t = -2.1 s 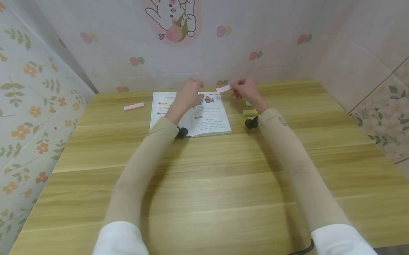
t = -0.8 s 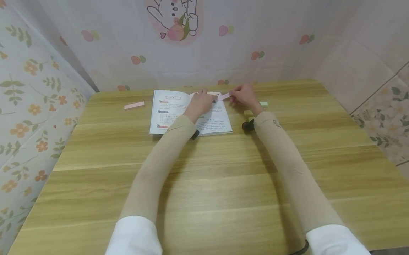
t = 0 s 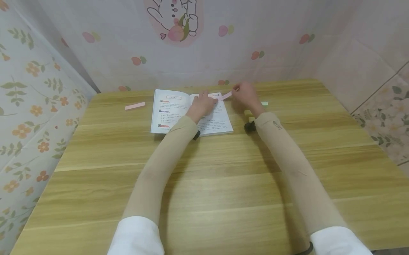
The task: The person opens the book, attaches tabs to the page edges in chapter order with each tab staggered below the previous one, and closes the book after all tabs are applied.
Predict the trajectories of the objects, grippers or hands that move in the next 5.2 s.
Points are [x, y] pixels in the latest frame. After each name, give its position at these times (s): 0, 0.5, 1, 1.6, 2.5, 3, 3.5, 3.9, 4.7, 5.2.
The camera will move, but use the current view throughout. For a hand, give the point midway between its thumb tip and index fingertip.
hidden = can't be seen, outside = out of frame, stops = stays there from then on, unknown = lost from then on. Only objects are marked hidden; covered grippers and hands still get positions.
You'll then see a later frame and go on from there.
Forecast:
left hand: [218, 100] [219, 101] [219, 99] [219, 100] [218, 102] [217, 96] [206, 88] [201, 87] [189, 97] [181, 106]
right hand: [235, 91] [223, 89] [223, 100] [225, 101] [226, 100] [223, 94] [224, 87] [226, 87] [226, 104] [227, 117]

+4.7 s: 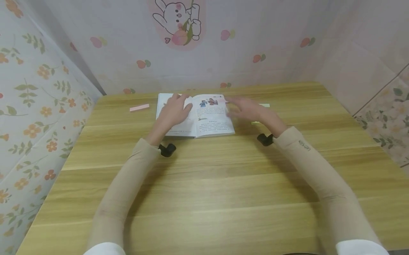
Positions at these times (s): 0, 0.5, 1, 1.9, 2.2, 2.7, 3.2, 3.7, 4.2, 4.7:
pink sticky tab: [226, 101] [226, 101] [226, 101] [226, 101] [228, 103] [225, 103] [227, 98] [222, 77] [204, 85] [189, 84]
left hand: [192, 99] [184, 108] [183, 115] [187, 126] [193, 127] [205, 124] [205, 122] [206, 122] [198, 115] [192, 104]
right hand: [228, 106] [229, 119] [229, 125] [227, 126] [224, 126] [220, 123] [220, 113] [220, 113] [208, 108] [198, 107]

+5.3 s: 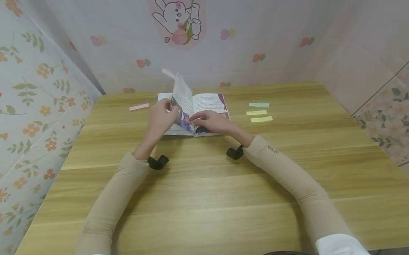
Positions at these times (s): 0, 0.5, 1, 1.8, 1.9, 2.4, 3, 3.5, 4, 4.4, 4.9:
pink sticky tab: [169, 74] [162, 80] [154, 100] [155, 105] stops
left hand: [177, 108] [167, 109] [169, 112] [179, 127] stops
right hand: [192, 121] [192, 127] [197, 131] [203, 131] [206, 130] [218, 126] [226, 124] [225, 124] [225, 118] [229, 112] [225, 115]

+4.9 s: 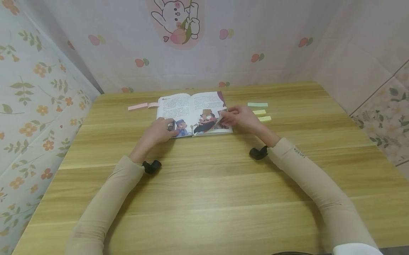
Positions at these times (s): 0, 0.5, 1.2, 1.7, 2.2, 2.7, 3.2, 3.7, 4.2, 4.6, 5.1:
left hand: [178, 127] [182, 121] [194, 105] [197, 99] [188, 99] [176, 104] [176, 105] [176, 106] [172, 107] [166, 109] [165, 117]
right hand: [224, 114] [224, 114] [211, 105] [199, 104] [187, 109] [184, 115] [187, 116] [194, 116] [203, 119] [210, 120] [219, 123]

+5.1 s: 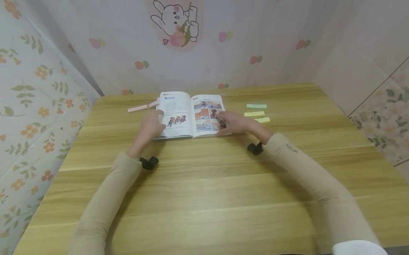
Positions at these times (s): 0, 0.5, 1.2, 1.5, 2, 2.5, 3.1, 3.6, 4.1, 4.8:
left hand: [165, 119] [166, 127] [167, 126] [167, 127] [171, 123] [181, 119] [190, 106] [181, 99] [174, 104] [164, 108]
right hand: [218, 125] [221, 126] [222, 124] [222, 116] [226, 110] [217, 110] [202, 106] [191, 114] [188, 119] [190, 127]

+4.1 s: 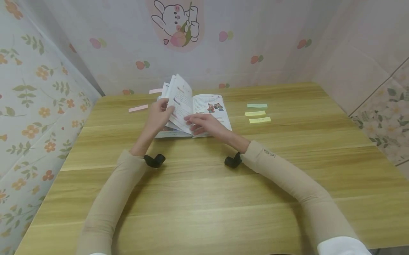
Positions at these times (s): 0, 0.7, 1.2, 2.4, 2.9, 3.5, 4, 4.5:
left hand: [175, 103] [165, 108] [188, 121] [187, 126] stops
right hand: [189, 119] [191, 127] [191, 130] [188, 111] [188, 107] [188, 111] [192, 118] [193, 123]

